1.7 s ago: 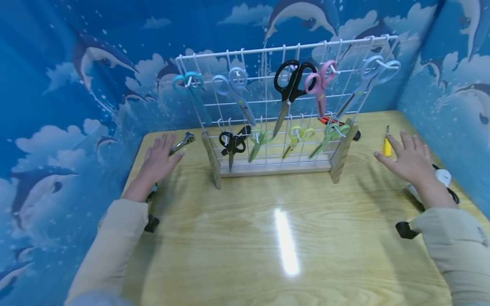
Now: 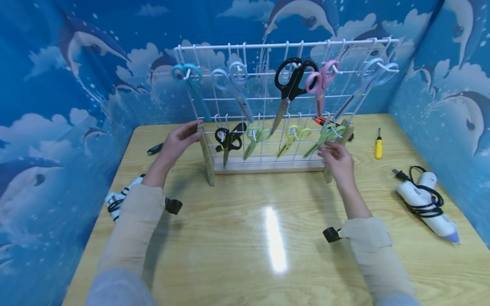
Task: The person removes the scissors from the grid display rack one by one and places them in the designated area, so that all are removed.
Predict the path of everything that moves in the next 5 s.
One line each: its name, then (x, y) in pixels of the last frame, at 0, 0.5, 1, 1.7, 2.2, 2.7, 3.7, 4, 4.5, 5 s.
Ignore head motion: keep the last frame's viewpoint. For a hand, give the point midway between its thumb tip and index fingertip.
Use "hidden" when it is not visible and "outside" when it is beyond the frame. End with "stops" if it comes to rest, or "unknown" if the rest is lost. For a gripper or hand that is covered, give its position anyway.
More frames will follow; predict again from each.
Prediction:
light green scissors: (322, 139) (323, 139) (328, 142) (340, 167) (258, 197) (209, 227) (194, 232) stops
right hand: (325, 147) (322, 145) (328, 149) (338, 174) (260, 201) (211, 230) (195, 236) (196, 238) (230, 202) (291, 153)

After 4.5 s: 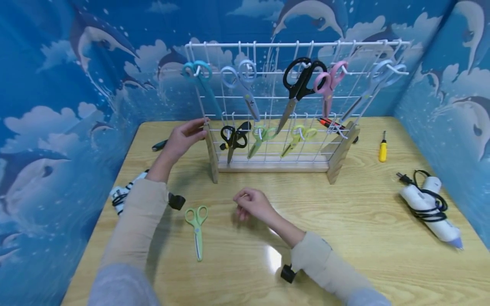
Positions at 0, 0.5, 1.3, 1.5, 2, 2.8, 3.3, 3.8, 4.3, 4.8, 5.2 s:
yellow scissors: (296, 139) (296, 139) (296, 145) (299, 148) (306, 157) (247, 202) (228, 221) (221, 221) (215, 221) stops
right hand: (234, 199) (295, 153) (296, 150) (299, 153) (306, 165) (247, 207) (227, 224) (220, 226) (216, 226) (219, 214) (235, 169)

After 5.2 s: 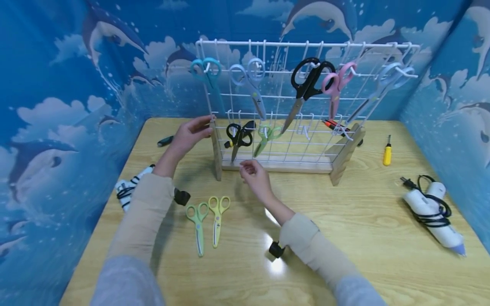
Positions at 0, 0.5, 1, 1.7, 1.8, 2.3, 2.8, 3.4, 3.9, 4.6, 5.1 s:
smaller black-handled scissors: (237, 144) (235, 144) (234, 146) (241, 173) (240, 182) (242, 212) (242, 218) stops
right hand: (239, 167) (236, 151) (234, 151) (240, 179) (240, 188) (242, 218) (241, 224) (243, 225) (257, 184) (269, 148) (264, 146)

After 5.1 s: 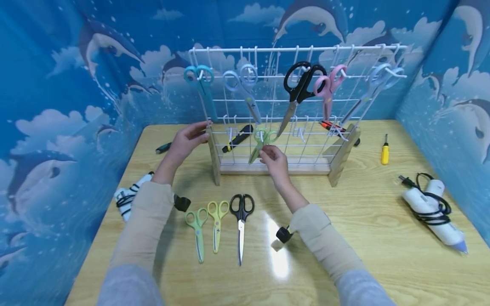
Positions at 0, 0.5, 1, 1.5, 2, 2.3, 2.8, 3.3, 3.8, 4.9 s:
light green scissors: (260, 145) (259, 147) (260, 151) (263, 175) (265, 208) (267, 216) stops
right hand: (260, 149) (257, 152) (259, 156) (262, 182) (266, 211) (268, 220) (267, 222) (270, 216) (324, 171) (369, 103)

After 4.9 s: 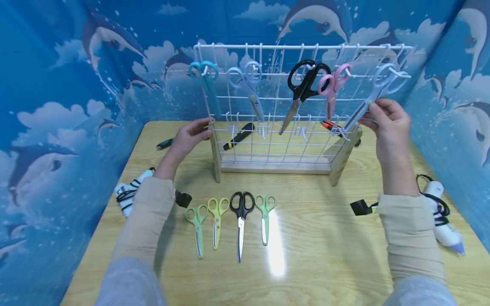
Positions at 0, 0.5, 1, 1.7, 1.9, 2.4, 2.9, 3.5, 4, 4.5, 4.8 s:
light blue scissors: (373, 98) (397, 103) (380, 137) (298, 204) (292, 214) (288, 216) stops
right hand: (372, 103) (393, 108) (376, 144) (300, 209) (294, 218) (290, 219) (291, 218) (317, 170) (349, 105) (338, 98) (334, 102)

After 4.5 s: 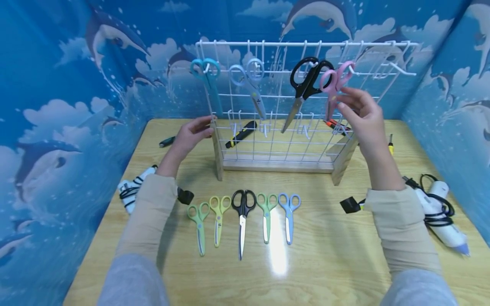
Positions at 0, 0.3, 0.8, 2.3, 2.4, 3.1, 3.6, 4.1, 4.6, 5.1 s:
pink scissors: (334, 92) (335, 95) (342, 98) (320, 210) (319, 212) (314, 215) stops
right hand: (341, 96) (337, 100) (343, 105) (322, 212) (321, 214) (317, 217) (316, 184) (312, 109) (298, 105) (300, 107)

